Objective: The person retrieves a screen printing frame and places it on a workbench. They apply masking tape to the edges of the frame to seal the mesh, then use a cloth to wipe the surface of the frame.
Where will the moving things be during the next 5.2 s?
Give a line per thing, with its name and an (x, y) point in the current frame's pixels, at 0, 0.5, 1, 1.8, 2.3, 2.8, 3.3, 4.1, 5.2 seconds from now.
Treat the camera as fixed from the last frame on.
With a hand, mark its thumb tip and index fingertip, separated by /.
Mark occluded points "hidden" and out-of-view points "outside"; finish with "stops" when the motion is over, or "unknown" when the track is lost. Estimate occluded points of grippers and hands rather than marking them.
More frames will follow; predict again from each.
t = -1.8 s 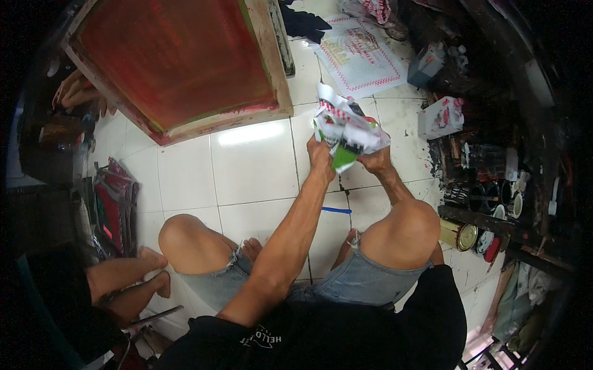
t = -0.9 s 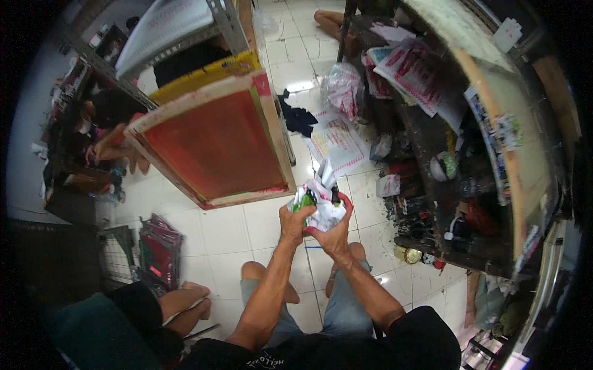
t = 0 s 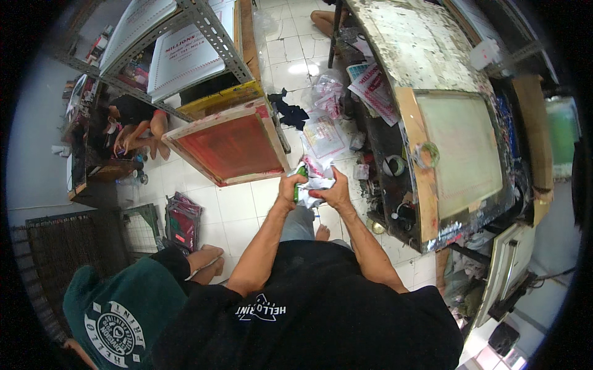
crumpled white and green paper wad: (313, 180) (337, 123) (328, 100) (320, 89) (320, 86) (319, 80) hidden hidden hidden
clear plastic trash bag: (328, 92) (328, 92) (329, 92) (318, 79) (319, 75) (320, 73) (323, 72) (325, 73) (328, 66)
white sheet with red lettering on both sides: (362, 83) (362, 83) (362, 83) (362, 83) (362, 83) (362, 83) (362, 83) (369, 100) (324, 146)
left hand: (302, 179)/(307, 175) (307, 129)/(301, 131) (308, 111)/(304, 111) (315, 98)/(317, 97) (319, 92)/(319, 92) (316, 98)/(313, 99) (330, 98)/(329, 98) (329, 108)/(324, 106) (316, 152)/(317, 151)
right hand: (310, 192)/(318, 170) (341, 151)/(349, 139) (330, 122)/(339, 117) (323, 100)/(327, 92) (322, 105)/(327, 92) (344, 115)/(353, 115) (354, 84)/(355, 83) (372, 106)/(375, 106) (336, 162)/(333, 154)

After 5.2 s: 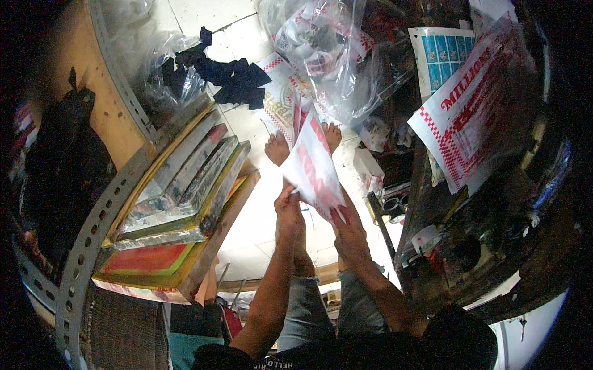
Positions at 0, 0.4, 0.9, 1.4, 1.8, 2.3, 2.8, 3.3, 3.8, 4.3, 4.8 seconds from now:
white sheet with red lettering on both sides: (313, 165) (307, 154) (266, 200) (268, 221) (336, 162) (345, 233) (310, 251) (452, 115) (468, 124) (486, 115) (486, 115)
white sheet with yellow and red print: (285, 97) (285, 97) (285, 97) (285, 97) (285, 97) (285, 97) (285, 97) (285, 97) (285, 97) (285, 97) (294, 106)
red checkered MILLIONS test print sheets: (471, 111) (471, 111) (471, 111) (471, 111) (471, 111) (471, 111) (471, 111) (466, 98) (461, 85) hidden hidden
left hand: (300, 189)/(301, 181) (298, 206)/(298, 201) (275, 204)/(268, 196) (273, 201)/(269, 190) (270, 228)/(262, 212) (253, 266)/(249, 262) (259, 317)/(264, 316) (289, 249)/(283, 227) (449, 155)/(427, 104) (304, 203)/(291, 190) (320, 221)/(301, 205)
right hand: (341, 227)/(335, 209) (312, 211)/(317, 189) (321, 245)/(306, 236) (355, 253)/(347, 246) (422, 217)/(428, 211) (414, 205)/(412, 193) (373, 225)/(369, 187) (478, 160)/(486, 145) (475, 142)/(482, 138) (356, 175)/(363, 165) (327, 102)/(344, 93)

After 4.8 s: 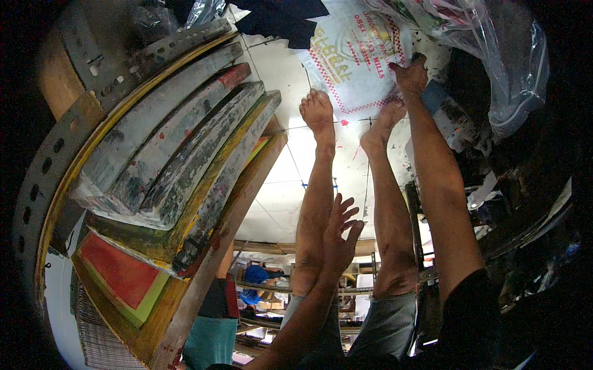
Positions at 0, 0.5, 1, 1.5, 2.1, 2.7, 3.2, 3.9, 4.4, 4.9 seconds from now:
white sheet with yellow and red print: (357, 55) (352, 97) (531, 175) (563, 173) (549, 158) hidden hidden hidden hidden hidden
left hand: (362, 223)/(341, 195) (344, 225)/(331, 201) (315, 236)/(296, 208) (279, 256)/(257, 223) (274, 274)/(260, 237) (206, 264)/(210, 236) outside/(319, 357) unknown
right hand: (395, 63)/(419, 59) (374, 117)/(379, 97) (541, 234)/(547, 214) (553, 199)/(558, 193) (400, 274)/(414, 251) outside (459, 365)/(468, 363) (483, 316)/(487, 316) (483, 320)/(484, 319) (482, 323)/(486, 324)

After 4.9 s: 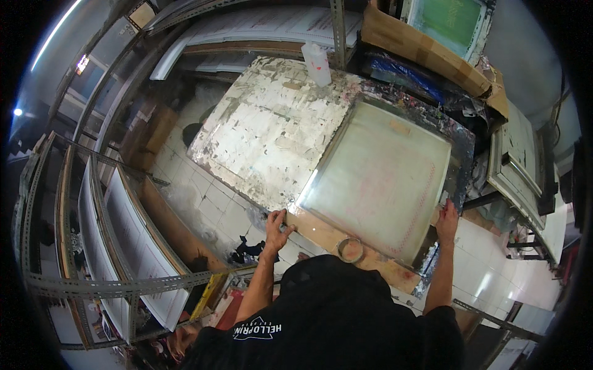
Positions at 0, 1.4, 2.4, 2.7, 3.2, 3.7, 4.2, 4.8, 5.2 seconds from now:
small brown cardboard tab: (435, 216) (404, 234) (348, 221) (350, 212) (358, 199) (367, 192) (371, 185) (368, 172) (371, 159)
strip of clear tape: hidden hidden hidden hidden hidden hidden (365, 195) (371, 186) (378, 174)
left hand: (295, 229)/(285, 211) (301, 221)/(293, 203) (347, 206)/(347, 210) (351, 198)/(351, 201) (367, 185)/(361, 189) (374, 179)/(370, 183) (376, 173)/(372, 179) (369, 157)/(366, 166) (365, 143)/(363, 154)
right hand: (442, 209)/(445, 202) (414, 233)/(416, 228) (360, 221)/(357, 209) (363, 215)/(358, 204) (367, 205)/(366, 196) (376, 203)/(373, 196) (375, 204)/(374, 197) (371, 199)/(373, 190) (375, 174)/(383, 176)

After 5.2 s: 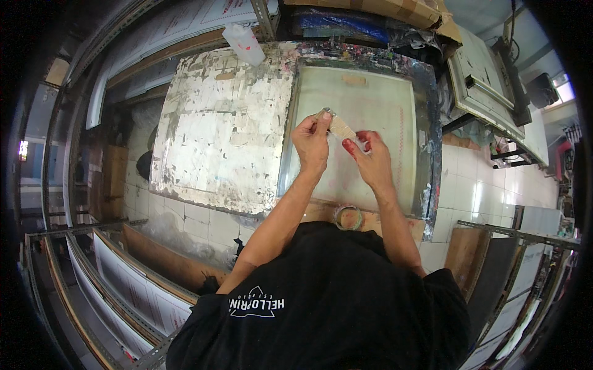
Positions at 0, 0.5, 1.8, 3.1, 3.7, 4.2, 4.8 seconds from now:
roll of clear tape: (348, 217) (348, 217) (416, 127) (429, 84) stops
small brown cardboard tab: (340, 129) (302, 117) (288, 194) (365, 133) (436, 105) (437, 107) (431, 108)
strip of clear tape: (352, 142) (342, 146) hidden (391, 103) (450, 102) stops
left hand: (327, 114)/(329, 125) (276, 110)/(281, 111) (287, 182)/(287, 178) (355, 134)/(357, 122) (270, 168)/(256, 155) (254, 179)/(243, 172) (255, 180)/(244, 173)
right hand: (349, 142)/(358, 141) (341, 162)/(353, 167) (426, 131)/(435, 126) (375, 134)/(388, 122) (442, 109)/(451, 112) (443, 109)/(448, 111) (434, 109)/(445, 109)

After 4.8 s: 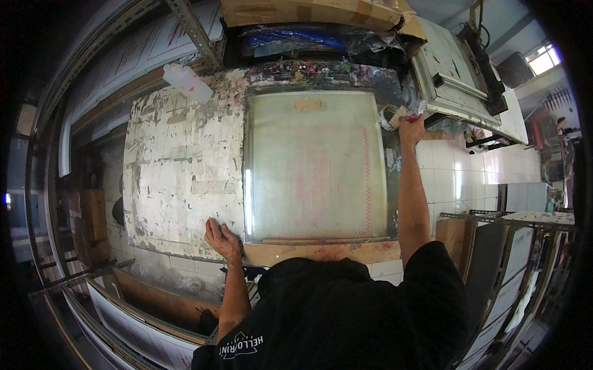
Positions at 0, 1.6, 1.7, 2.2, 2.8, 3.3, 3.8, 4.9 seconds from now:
small brown cardboard tab: (397, 117) (403, 89) stops
strip of clear tape: (417, 107) (333, 82) (332, 83) (307, 97) (324, 97) (318, 107) (312, 104) hidden
left hand: (223, 225)/(211, 219) (222, 223)/(213, 219) (222, 219)/(215, 216) (304, 106)/(297, 103) (324, 85)/(319, 107) (313, 90)/(318, 115) (296, 103)/(286, 108) (303, 110)/(300, 109)
right hand: (400, 117)/(413, 115) (318, 100)/(329, 93) (318, 100)/(328, 94) (314, 108)/(317, 108) (313, 112)/(321, 92) (310, 116)/(313, 101) (335, 100)/(334, 95) (310, 103)/(303, 99)

